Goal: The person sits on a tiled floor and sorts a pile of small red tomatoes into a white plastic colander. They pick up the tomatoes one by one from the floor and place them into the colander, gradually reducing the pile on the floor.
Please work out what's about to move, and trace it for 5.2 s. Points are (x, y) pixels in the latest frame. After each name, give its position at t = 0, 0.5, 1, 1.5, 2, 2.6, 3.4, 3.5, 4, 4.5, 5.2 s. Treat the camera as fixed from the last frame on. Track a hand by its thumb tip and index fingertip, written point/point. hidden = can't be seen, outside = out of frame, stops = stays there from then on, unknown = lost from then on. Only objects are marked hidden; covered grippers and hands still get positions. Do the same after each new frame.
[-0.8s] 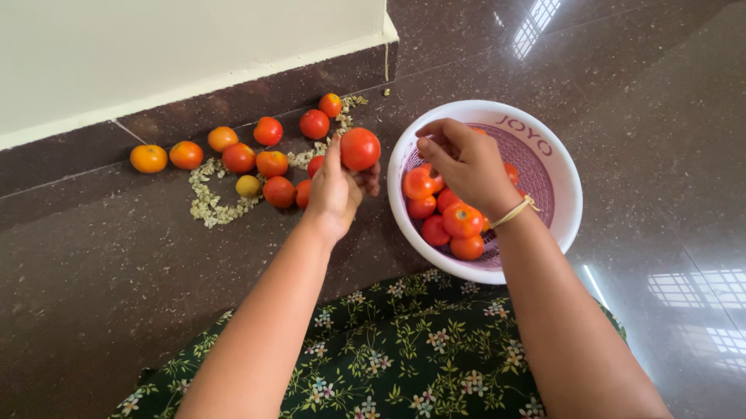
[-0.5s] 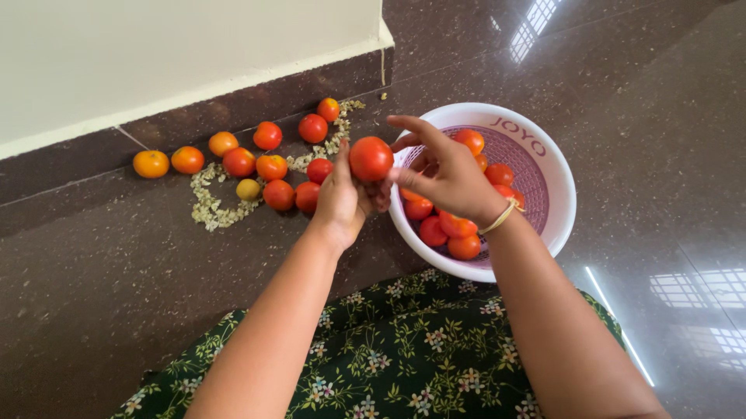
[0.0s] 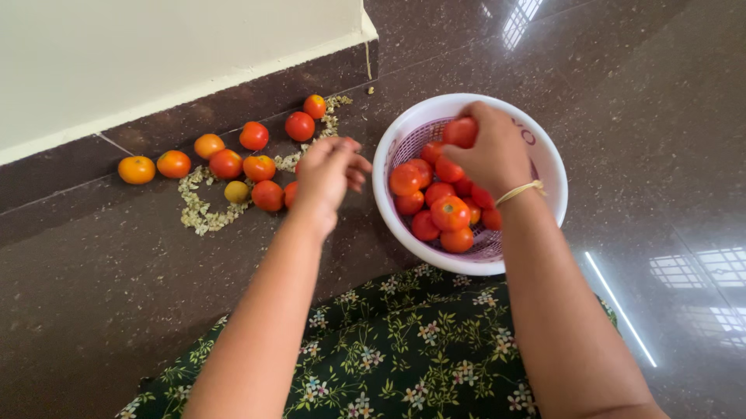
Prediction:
red tomato: (308, 167) (314, 167) (309, 149) (300, 150) (410, 137) (511, 139) hidden hidden hidden (522, 164) (522, 164)
red tomato: (300, 126) (300, 126) (300, 126) (300, 126) (300, 126) (300, 119) (302, 123) (305, 122) (309, 139) (418, 125) (432, 137)
left hand: (347, 142)/(355, 146) (318, 172)/(306, 149) (323, 147)/(305, 143) (275, 129)/(315, 149) (382, 131)/(404, 146) (304, 124)/(292, 99) (308, 122)/(284, 115) (297, 114)/(289, 111) (266, 115)/(321, 147) (389, 97)/(409, 129) (325, 125)/(312, 105)
right hand: (447, 151)/(462, 123) (484, 147)/(479, 135) (473, 136)/(476, 128) (457, 125)/(462, 121) (393, 148)/(394, 119) (506, 149)/(504, 135) (509, 136)/(515, 120) (501, 127)/(507, 112) (464, 113)/(470, 104) (396, 135)/(402, 97) (438, 142)/(445, 129)

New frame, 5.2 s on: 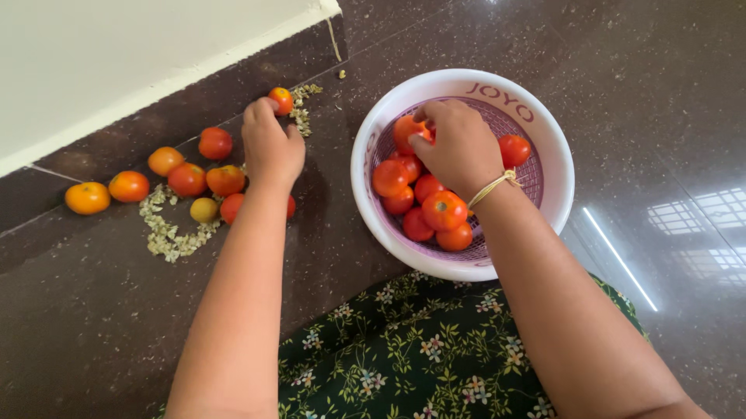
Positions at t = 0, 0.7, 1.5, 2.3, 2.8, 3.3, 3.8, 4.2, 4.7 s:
small orange-red tomato: (280, 101) (272, 120) (227, 170) (210, 266) (350, 189) hidden hidden hidden hidden
red tomato with dark spot: (288, 206) (288, 206) (288, 206) (288, 206) (288, 206) (277, 205) (282, 184) (289, 186) (297, 188)
left hand: (292, 129)/(276, 108) (282, 128)/(264, 105) (195, 172)/(217, 144) (180, 253)/(229, 255) (273, 259)/(270, 254) (291, 224)/(264, 190) (298, 210)/(261, 184) (312, 170)/(309, 141) (316, 198)/(286, 180)
right hand: (415, 141)/(422, 124) (411, 129)/(421, 115) (412, 136)/(417, 127) (311, 242)/(301, 189) (352, 207)/(344, 176) (406, 175)/(413, 145) (399, 162)/(410, 138) (398, 156)/(410, 135) (383, 159)/(387, 140)

